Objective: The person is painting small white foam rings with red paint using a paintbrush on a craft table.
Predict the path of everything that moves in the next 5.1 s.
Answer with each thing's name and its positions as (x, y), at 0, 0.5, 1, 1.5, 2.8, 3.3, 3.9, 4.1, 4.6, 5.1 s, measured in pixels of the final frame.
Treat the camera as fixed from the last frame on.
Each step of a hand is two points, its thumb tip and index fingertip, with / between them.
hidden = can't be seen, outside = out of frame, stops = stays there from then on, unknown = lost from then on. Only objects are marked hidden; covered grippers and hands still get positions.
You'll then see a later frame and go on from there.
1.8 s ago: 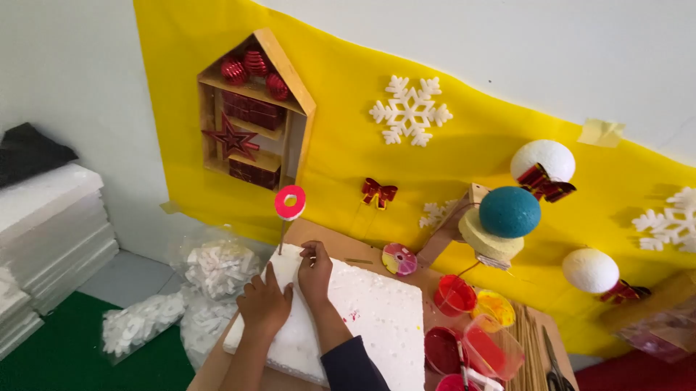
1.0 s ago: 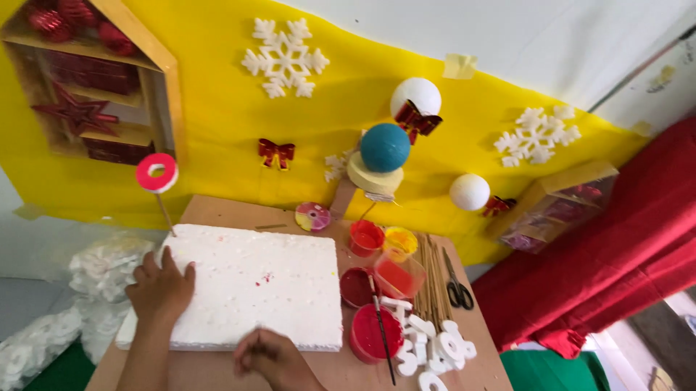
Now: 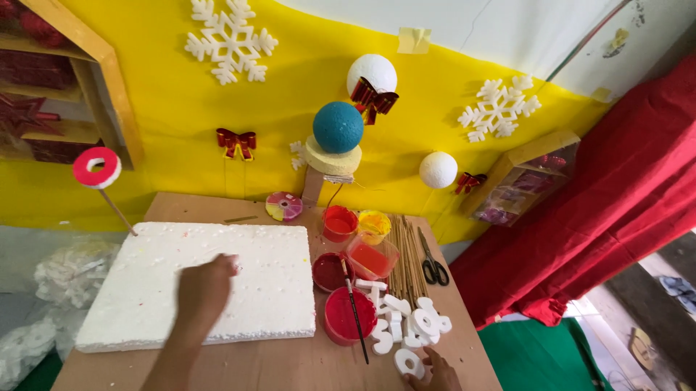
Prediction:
white foam ring: (409, 363) (428, 374) (352, 302) (319, 292) (313, 286) (304, 282) stops
black-handled paintbrush: (355, 308) (355, 308) (355, 308) (355, 308) (355, 308) (355, 308) (372, 328) (372, 330) (397, 290) (418, 284)
left hand: (225, 262)/(229, 273) (307, 251)/(313, 244) (309, 263)/(326, 254) (310, 271)/(339, 273) (312, 270)/(334, 268) (300, 261)/(329, 261) (296, 264)/(327, 262) (296, 264)/(327, 265) (300, 265)/(328, 267) (298, 266)/(324, 273)
right hand: (401, 373)/(426, 350) (421, 385)/(434, 362) (352, 316)/(369, 291) (312, 305)/(332, 286) (320, 309)/(320, 294) (387, 326)/(378, 311) (386, 335)/(364, 330) (384, 337)/(364, 332) (413, 298)/(392, 295) (427, 282)/(422, 282)

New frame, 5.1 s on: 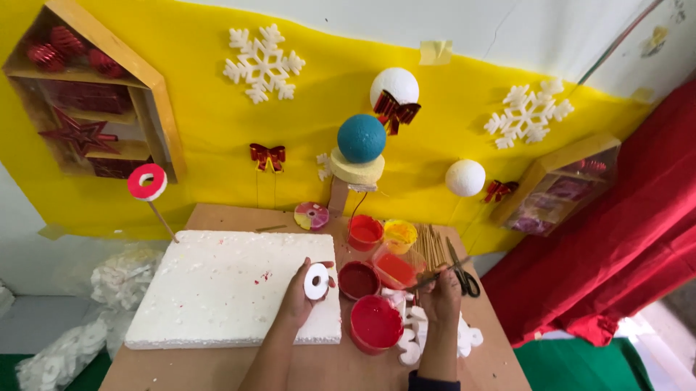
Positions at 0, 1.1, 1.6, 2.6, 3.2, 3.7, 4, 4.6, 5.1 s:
black-handled paintbrush: (434, 277) (407, 281) (405, 281) (414, 291) (412, 287) (418, 291) (416, 286) stops
right hand: (439, 271)/(434, 271) (405, 272)/(402, 285) (403, 273)/(399, 283) (415, 286)/(407, 292) (417, 278)/(412, 284) (429, 279)/(420, 284) (422, 276)/(415, 281) (434, 270)/(416, 283) (425, 270)/(410, 284)

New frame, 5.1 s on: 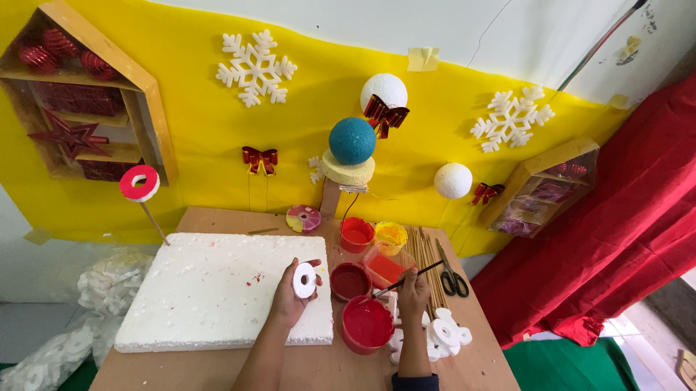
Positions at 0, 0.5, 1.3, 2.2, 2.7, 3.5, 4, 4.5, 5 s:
black-handled paintbrush: (406, 280) (407, 280) (406, 281) (410, 282) (397, 274) (386, 271) (380, 270) (372, 271) (372, 272)
right hand: (415, 268)/(401, 282) (417, 270)/(400, 283) (415, 269)/(399, 282) (440, 270)/(417, 276) (420, 267)/(413, 269) (403, 269)/(404, 269) (394, 270)/(395, 271) (389, 273)/(390, 273) (389, 274)/(390, 273)

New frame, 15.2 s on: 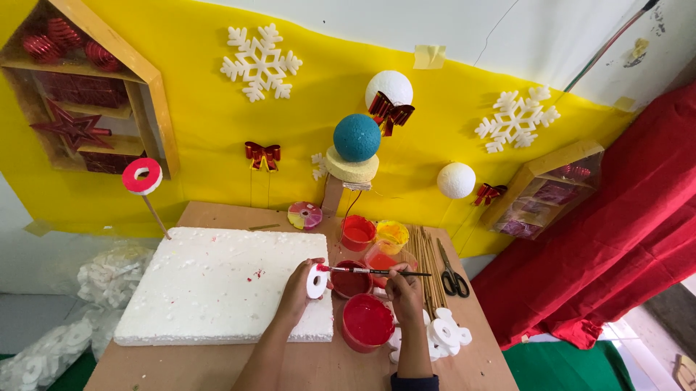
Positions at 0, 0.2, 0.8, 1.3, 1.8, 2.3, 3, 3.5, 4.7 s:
left hand: (309, 261)/(327, 261) (309, 261)/(326, 260) (307, 261)/(325, 261) (308, 261)/(327, 263) (308, 260)/(327, 268) (308, 260)/(326, 267) (310, 261)/(323, 269) (310, 261)/(324, 276) (311, 262)/(323, 277)

